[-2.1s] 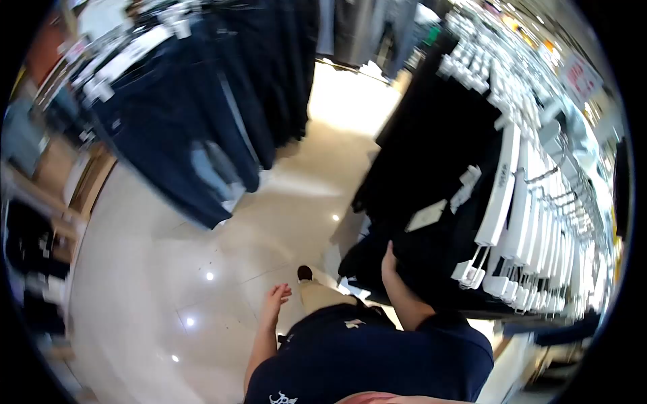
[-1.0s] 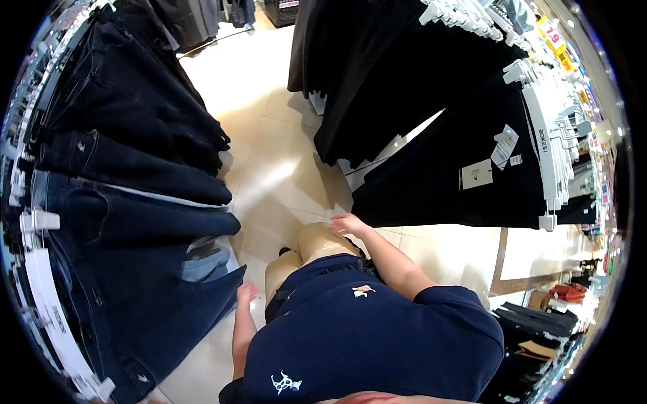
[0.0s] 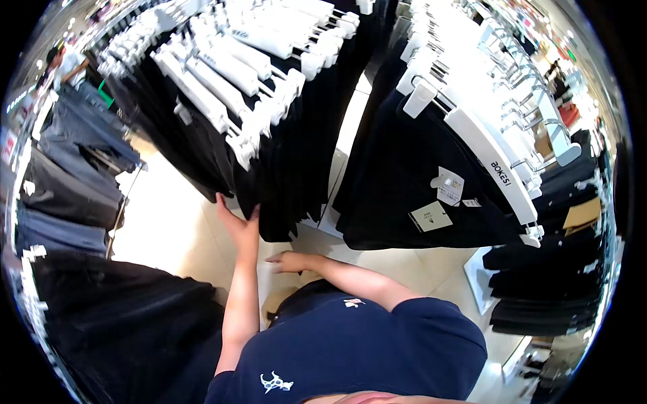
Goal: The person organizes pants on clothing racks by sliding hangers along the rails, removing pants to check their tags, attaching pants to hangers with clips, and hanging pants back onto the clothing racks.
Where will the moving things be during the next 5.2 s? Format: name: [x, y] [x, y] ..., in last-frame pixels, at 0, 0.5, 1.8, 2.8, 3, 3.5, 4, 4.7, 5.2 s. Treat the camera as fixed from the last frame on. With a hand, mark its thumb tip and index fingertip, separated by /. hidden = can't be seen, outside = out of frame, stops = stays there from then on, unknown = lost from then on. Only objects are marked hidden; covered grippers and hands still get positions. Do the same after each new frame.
black pants on white clip hanger: hidden hidden hidden [340, 17] [347, 24] [354, 32] [370, 82] [463, 175] [462, 354]
bunch of black pants on white hangers: [238, 136] [246, 125] [227, 100] [203, 112] stops
left hand: [248, 206]/[221, 197] [252, 207]/[228, 181] [245, 185]/[223, 161] [255, 259]/[251, 246] [256, 267]/[254, 254] [254, 272]/[254, 260] [260, 283]/[262, 271] [251, 261]/[261, 244] [515, 193]/[589, 132]
right hand: [273, 270]/[266, 255] [287, 163]/[301, 144] outside outside/[357, 2] [330, 3]/[358, 6] outside [389, 17]/[423, 33] unknown

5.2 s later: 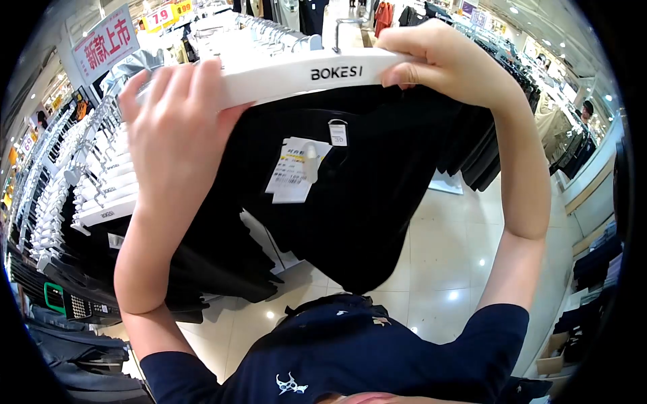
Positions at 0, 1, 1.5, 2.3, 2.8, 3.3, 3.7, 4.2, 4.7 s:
black pants on white clip hanger: [329, 172] [293, 167] [282, 174] [278, 190] [166, 260] [146, 281] [172, 279] [296, 202] [294, 184]
left hand: [241, 99]/[223, 56] [228, 117]/[202, 100] [227, 142]/[206, 128] [204, 139]/[189, 128] [128, 96]/[110, 95] [118, 103]/[99, 103] [125, 113]/[103, 111] [204, 138]/[201, 119] [216, 154]/[212, 130]
right hand: [384, 77]/[383, 70] [299, 196]/[284, 200] [298, 206]/[278, 216] [347, 183]/[370, 158] [284, 323]/[258, 317] [248, 301]/[223, 271] [259, 283]/[253, 272] [402, 150]/[347, 139] [349, 154]/[367, 113]

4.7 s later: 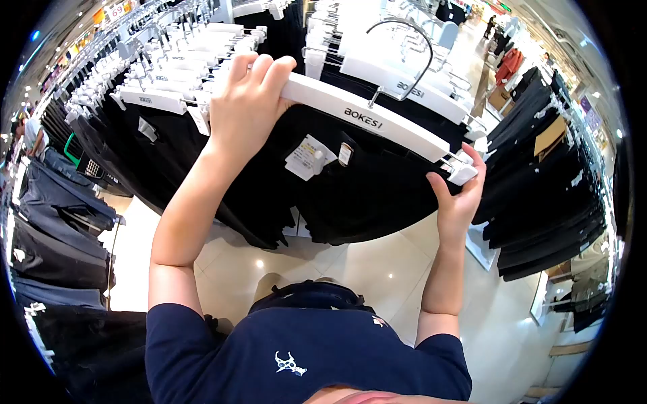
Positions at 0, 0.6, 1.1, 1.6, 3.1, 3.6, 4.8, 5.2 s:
black pants on white clip hanger: [349, 172] [299, 165] [277, 110] [272, 68] [281, 49] [244, 25] [282, 50] [274, 23]
bunch of black pants on white hangers: [177, 121] [177, 121] [151, 116] [140, 114] [168, 89] hidden hidden [167, 91]
left hand: [283, 93]/[290, 65] [260, 87]/[248, 58] [188, 127]/[186, 93] [178, 141]/[177, 104] [194, 133]/[193, 96] unknown
right hand: [424, 175]/[465, 143] [355, 127]/[368, 88] [346, 52]/[369, 24] outside outside outside outside [240, 5]/outside

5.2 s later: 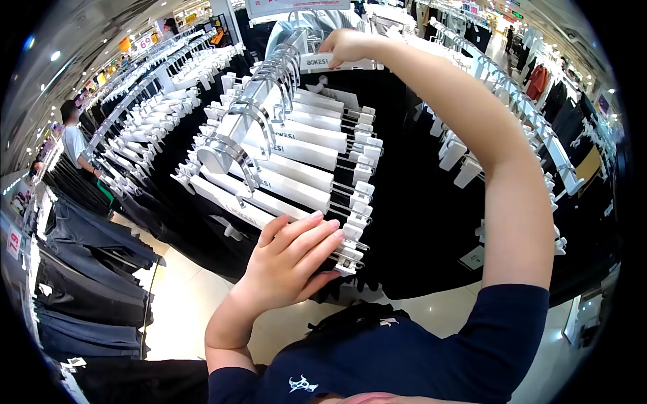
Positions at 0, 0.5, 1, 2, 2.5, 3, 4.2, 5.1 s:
black pants on white clip hanger: [374, 96] [348, 97] [336, 90] hidden hidden hidden hidden hidden
bunch of black pants on white hangers: [273, 202] [278, 197] [274, 202] [277, 222] stops
left hand: [334, 270]/[339, 233] [335, 269]/[340, 233] [335, 265]/[343, 228] [292, 313]/[280, 296] [300, 316]/[288, 298] [305, 336]/[298, 321] stops
right hand: [332, 67]/[320, 56] [314, 85]/[315, 77] [301, 92]/[319, 95] [306, 90]/[322, 82] [292, 111]/[319, 105] [298, 92]/[313, 85] [307, 125]/[342, 126] [316, 113]/[346, 120]

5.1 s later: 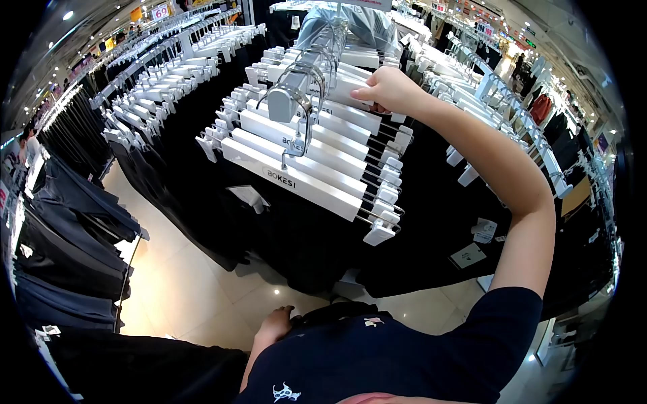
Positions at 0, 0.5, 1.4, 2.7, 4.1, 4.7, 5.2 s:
black pants on white clip hanger: [349, 101] [349, 107] [346, 98] [413, 217] [470, 352] [426, 348] [431, 377]
bunch of black pants on white hangers: [298, 197] [298, 197] [293, 192] [300, 200] [273, 187] stops
left hand: [300, 317]/[292, 307] [294, 321]/[288, 311] [303, 96]/[305, 92] [295, 97]/[298, 96] [469, 313]/[509, 299] [443, 279]/[463, 280] [497, 329]/[510, 318]
right hand: [351, 94]/[376, 106] [354, 107]/[376, 116] [355, 99]/[368, 109] [433, 174]/[443, 192] [505, 333]/[505, 332] [458, 352]/[458, 346] outside

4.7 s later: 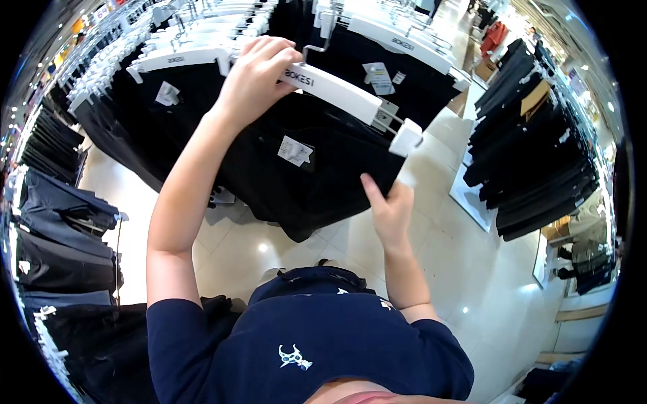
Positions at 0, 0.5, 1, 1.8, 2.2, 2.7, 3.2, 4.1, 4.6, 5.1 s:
black pants on white clip hanger: [308, 162] [291, 162] [322, 163] [353, 198] [346, 207] [343, 200] [345, 199] [366, 192] [362, 187] [356, 160]
left hand: [292, 80]/[293, 62] [353, 93]/[348, 65] [358, 98]/[347, 79] [361, 176]/[369, 135] [355, 192]/[361, 174] [346, 187]/[337, 173] [346, 194]/[345, 177] [300, 165]/[304, 164] [296, 139]/[306, 144] [278, 111]/[283, 116]
right hand: [363, 176]/[368, 176] [285, 294]/[253, 232] [305, 241]/[330, 170] [365, 193]/[374, 179] [366, 204]/[372, 190] [372, 195]/[373, 189] [367, 196]/[370, 179] [463, 193]/[456, 188] [450, 192]/[445, 187] [449, 170]/[446, 164]

